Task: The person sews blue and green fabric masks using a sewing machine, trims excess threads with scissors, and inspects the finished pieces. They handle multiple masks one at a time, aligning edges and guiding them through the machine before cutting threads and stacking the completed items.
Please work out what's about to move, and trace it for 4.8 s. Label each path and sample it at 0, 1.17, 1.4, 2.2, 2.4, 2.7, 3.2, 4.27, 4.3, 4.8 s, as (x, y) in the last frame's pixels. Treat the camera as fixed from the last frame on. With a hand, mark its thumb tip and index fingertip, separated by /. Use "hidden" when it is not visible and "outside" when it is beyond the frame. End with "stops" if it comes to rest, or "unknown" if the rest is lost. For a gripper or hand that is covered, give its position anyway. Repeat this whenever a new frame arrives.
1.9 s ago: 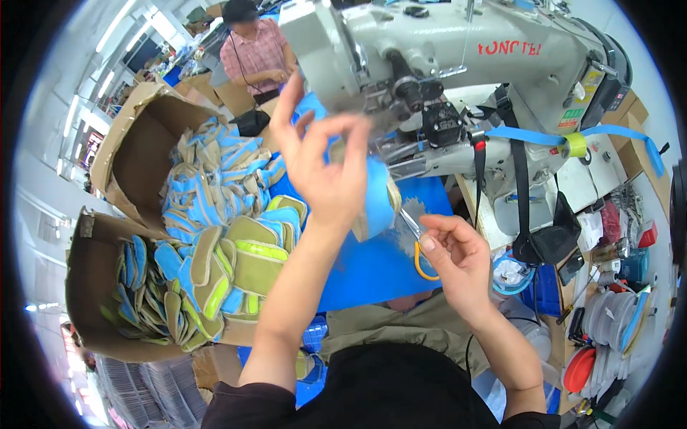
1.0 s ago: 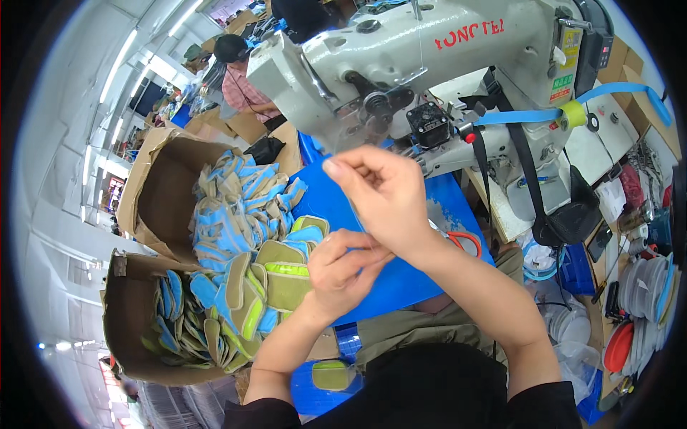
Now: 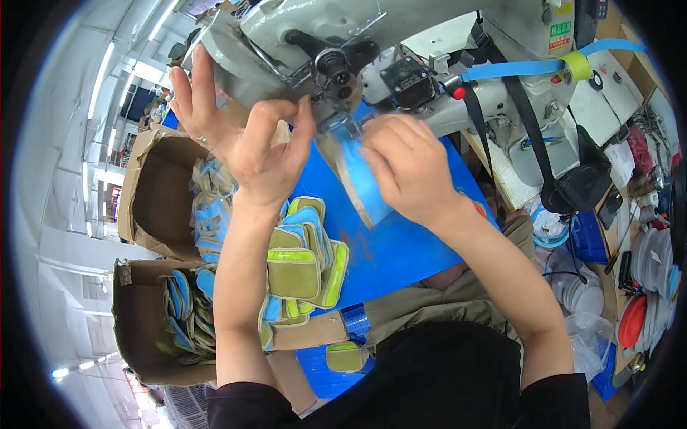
scissors with red and yellow handles: (436, 169) (445, 210) (446, 235) (438, 239) (459, 234) (455, 234) (466, 233) stops
left hand: (308, 97)/(293, 112) (360, 185)/(366, 177) (347, 183)/(350, 176) (345, 171)/(344, 163) (352, 145)/(349, 136) stops
right hand: (365, 155)/(374, 147) (462, 235)/(463, 208) (452, 270)/(444, 238) (427, 261)/(420, 237) (448, 252)/(462, 221) (458, 238)/(455, 212) (460, 237)/(459, 215) stops

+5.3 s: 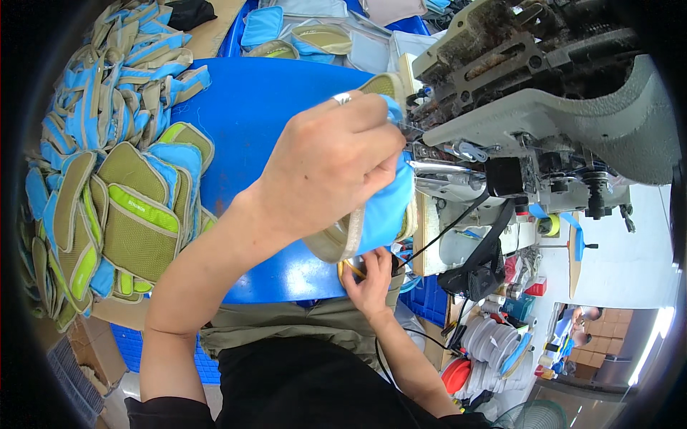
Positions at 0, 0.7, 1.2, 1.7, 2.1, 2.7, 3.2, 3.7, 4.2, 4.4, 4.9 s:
left hand: (380, 150)/(389, 152) (388, 146)/(389, 147) (409, 339)/(420, 339) (383, 181)/(401, 175) (382, 149)/(393, 144) (383, 151)/(390, 147) (381, 153)/(390, 149) (383, 152)/(390, 149) (381, 149)/(386, 147) (383, 150)/(386, 147) (387, 149)/(391, 145)

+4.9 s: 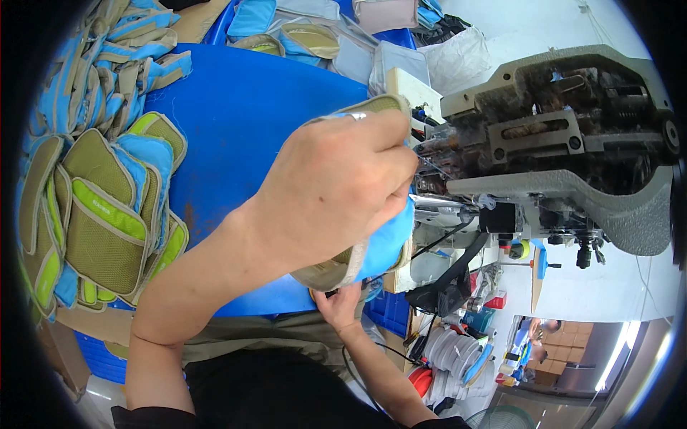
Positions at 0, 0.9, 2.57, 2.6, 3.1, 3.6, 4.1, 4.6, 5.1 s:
scissors with red and yellow handles: (318, 293) (318, 293) (323, 285) (323, 286) (321, 282) (326, 274) (383, 309) (376, 307) (379, 303)
left hand: (388, 177)/(395, 176) (385, 176)/(394, 178) (383, 181)/(387, 179) (382, 180)/(387, 179) (382, 174)/(386, 178) (374, 210)/(401, 206) (379, 219)/(396, 219) (379, 224)/(398, 223) (376, 225)/(400, 222)
right hand: (315, 284)/(327, 268) (314, 284)/(330, 264) (318, 280)/(333, 262) (319, 280)/(333, 262) (317, 281)/(332, 264) (326, 309)/(344, 270) (374, 373)/(364, 290) (354, 363)/(360, 288) (362, 354)/(360, 284)

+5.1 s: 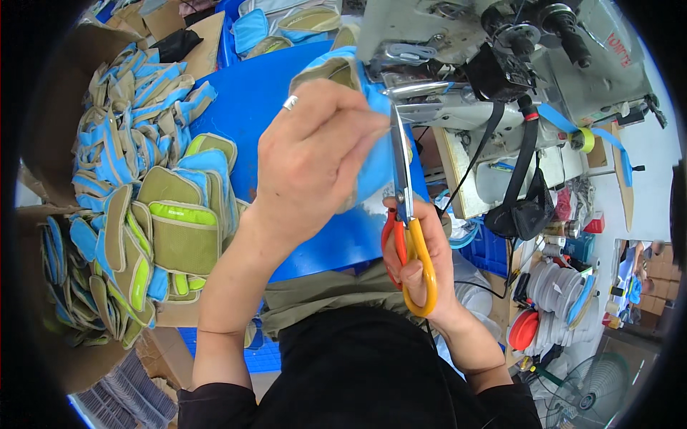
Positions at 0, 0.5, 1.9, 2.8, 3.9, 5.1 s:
scissors with red and yellow handles: (406, 214) (412, 236) (389, 239) (387, 236) (384, 226) (379, 222)
left hand: (367, 133)/(378, 119) (358, 85)/(364, 74) (362, 89)/(361, 83) (365, 91)/(359, 86) (359, 92)/(359, 81) (362, 77)/(365, 67)
right hand: (389, 270)/(389, 201) (403, 252)/(414, 220) (388, 238)/(395, 217) (389, 239)/(394, 215) (388, 236)/(390, 212) (387, 84)/(393, 75)

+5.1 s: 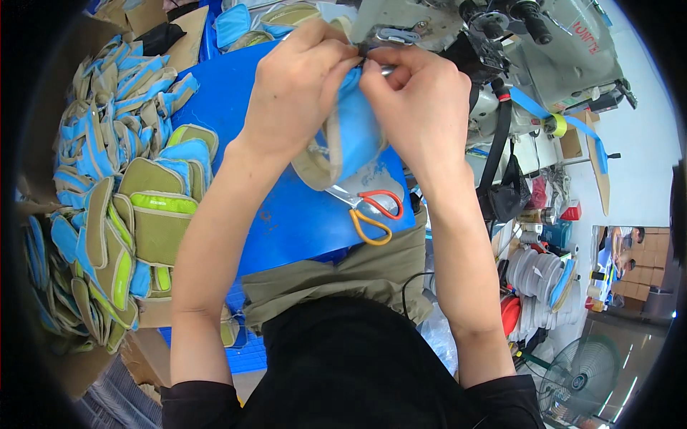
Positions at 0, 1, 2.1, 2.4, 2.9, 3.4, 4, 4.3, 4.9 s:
blue and olive fabric piece: (349, 134) (349, 134) (339, 111) (368, 151) (376, 159) (351, 128) (354, 113) (351, 114) (356, 118)
left hand: (349, 62)/(352, 53) (382, 143)/(382, 145) (343, 148)/(323, 128) (353, 195)/(367, 195) (343, 108)/(364, 92) (341, 113)/(340, 93) (360, 142)/(373, 124) (357, 116)/(366, 97) (357, 121)/(362, 104)
right hand: (371, 69)/(377, 62) (620, 120)/(629, 111) (595, 128)/(595, 120) (384, 182)/(366, 183) (367, 204)/(375, 227) (363, 123)/(361, 108) (354, 151)/(357, 136) (348, 126)/(349, 109) (518, 115)/(541, 99)

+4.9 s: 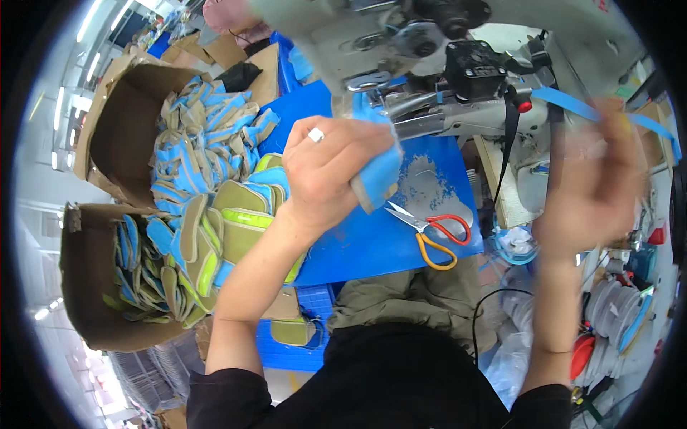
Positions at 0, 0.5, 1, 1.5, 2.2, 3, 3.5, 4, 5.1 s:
blue and olive fabric piece: (376, 156) (390, 152) (366, 138) (354, 162) (355, 166) (388, 156) (387, 150) (378, 165) (351, 190)
left hand: (388, 155)/(385, 141) (395, 152)/(400, 142) (338, 61)/(357, 74) (331, 69)/(332, 65) (327, 110)/(335, 87) (379, 91)/(388, 82) (298, 19)/(304, 24) (356, 86)/(360, 73) (364, 147)/(363, 125)

